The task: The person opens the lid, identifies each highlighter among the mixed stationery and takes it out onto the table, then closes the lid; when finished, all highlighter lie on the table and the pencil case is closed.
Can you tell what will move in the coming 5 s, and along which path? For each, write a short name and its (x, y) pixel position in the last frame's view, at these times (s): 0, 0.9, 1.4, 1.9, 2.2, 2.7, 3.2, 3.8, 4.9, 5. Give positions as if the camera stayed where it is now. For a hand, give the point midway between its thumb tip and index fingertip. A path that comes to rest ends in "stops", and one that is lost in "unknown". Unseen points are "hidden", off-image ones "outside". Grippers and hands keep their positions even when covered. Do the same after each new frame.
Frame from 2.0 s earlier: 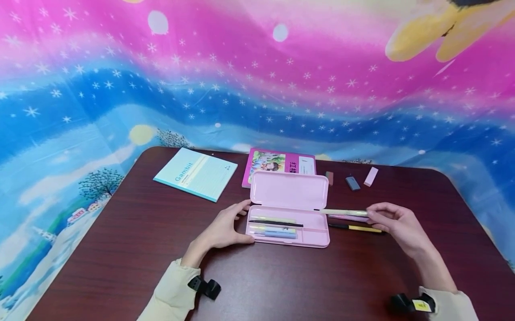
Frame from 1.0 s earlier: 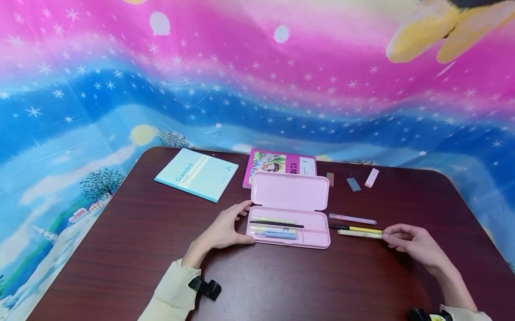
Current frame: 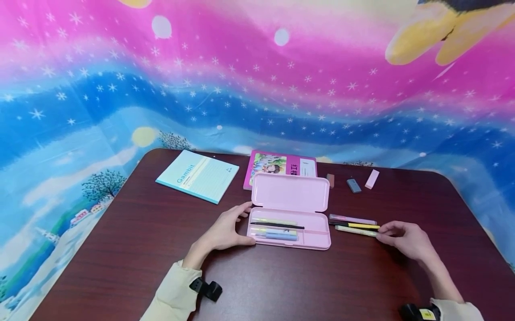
pale yellow-green pen with grey cap: (358, 231) (358, 256) (358, 256) (358, 256) (358, 256) (358, 256) (359, 293) (362, 249) (352, 227) (351, 227)
right hand: (372, 233) (372, 225) (354, 226) (337, 223) (322, 218) (319, 241) (350, 287) (355, 252) (343, 227) (343, 227)

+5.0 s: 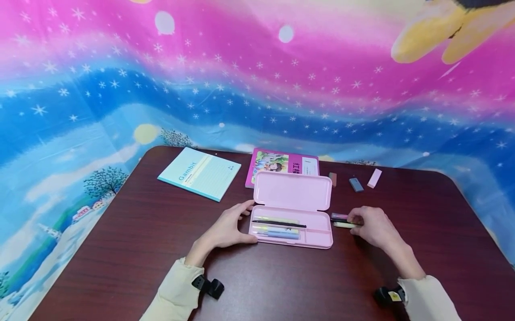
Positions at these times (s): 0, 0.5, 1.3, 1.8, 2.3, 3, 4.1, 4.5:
pale yellow-green pen: (277, 219) (277, 219) (277, 219) (277, 219) (276, 219) (280, 220) (313, 205) (333, 211)
right hand: (345, 226) (336, 214) (294, 217) (287, 220) (287, 222) (286, 222) (326, 205) (348, 211)

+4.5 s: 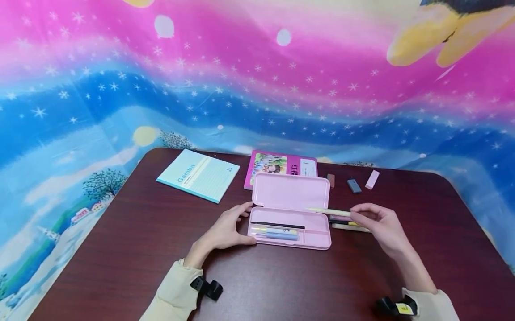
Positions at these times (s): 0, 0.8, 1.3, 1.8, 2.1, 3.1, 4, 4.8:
pale yellow-green pen: (331, 211) (359, 234) stops
right hand: (345, 212) (379, 234) (375, 234) (373, 237) (373, 238) (342, 221) (292, 216) (287, 228)

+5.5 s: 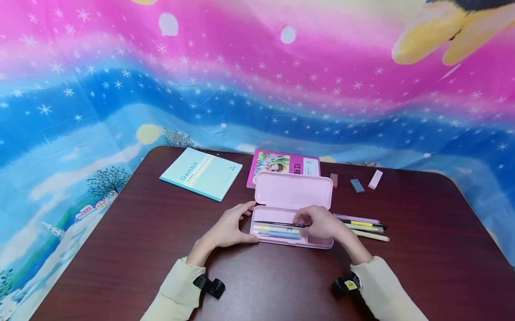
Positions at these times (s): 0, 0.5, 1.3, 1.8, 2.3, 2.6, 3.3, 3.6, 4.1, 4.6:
black pen: (281, 224) (284, 220) (304, 202) (328, 211) (360, 227) (366, 236) stops
right hand: (293, 228) (299, 219) (322, 204) (348, 214) (378, 231) (387, 237) (388, 242) (387, 243) (389, 240) (356, 225)

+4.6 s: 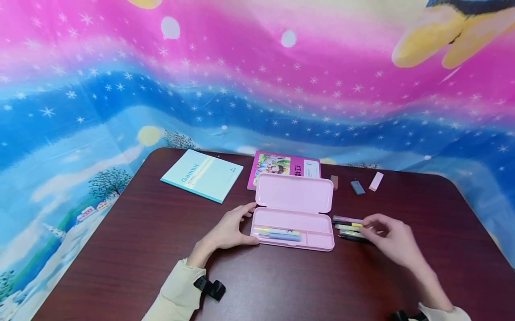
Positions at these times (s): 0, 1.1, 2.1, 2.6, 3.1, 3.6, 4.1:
light blue pen: (279, 236) (279, 236) (278, 237) (278, 237) (281, 238) (287, 233) (303, 211)
right hand: (356, 227) (287, 231) (285, 240) (283, 244) (285, 241) (294, 235) (313, 217)

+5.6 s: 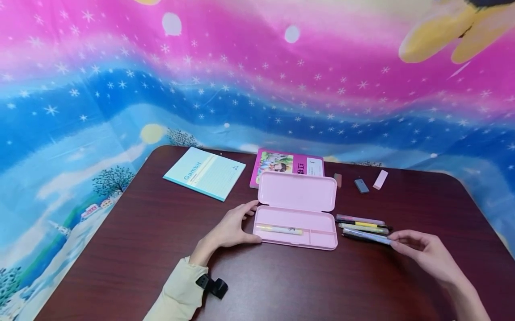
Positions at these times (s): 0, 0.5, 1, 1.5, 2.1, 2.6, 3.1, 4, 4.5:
light blue pen: (369, 236) (376, 247) stops
right hand: (385, 240) (390, 251) (387, 250) (391, 246) (354, 231) (311, 231) (291, 232) (288, 233) (286, 237)

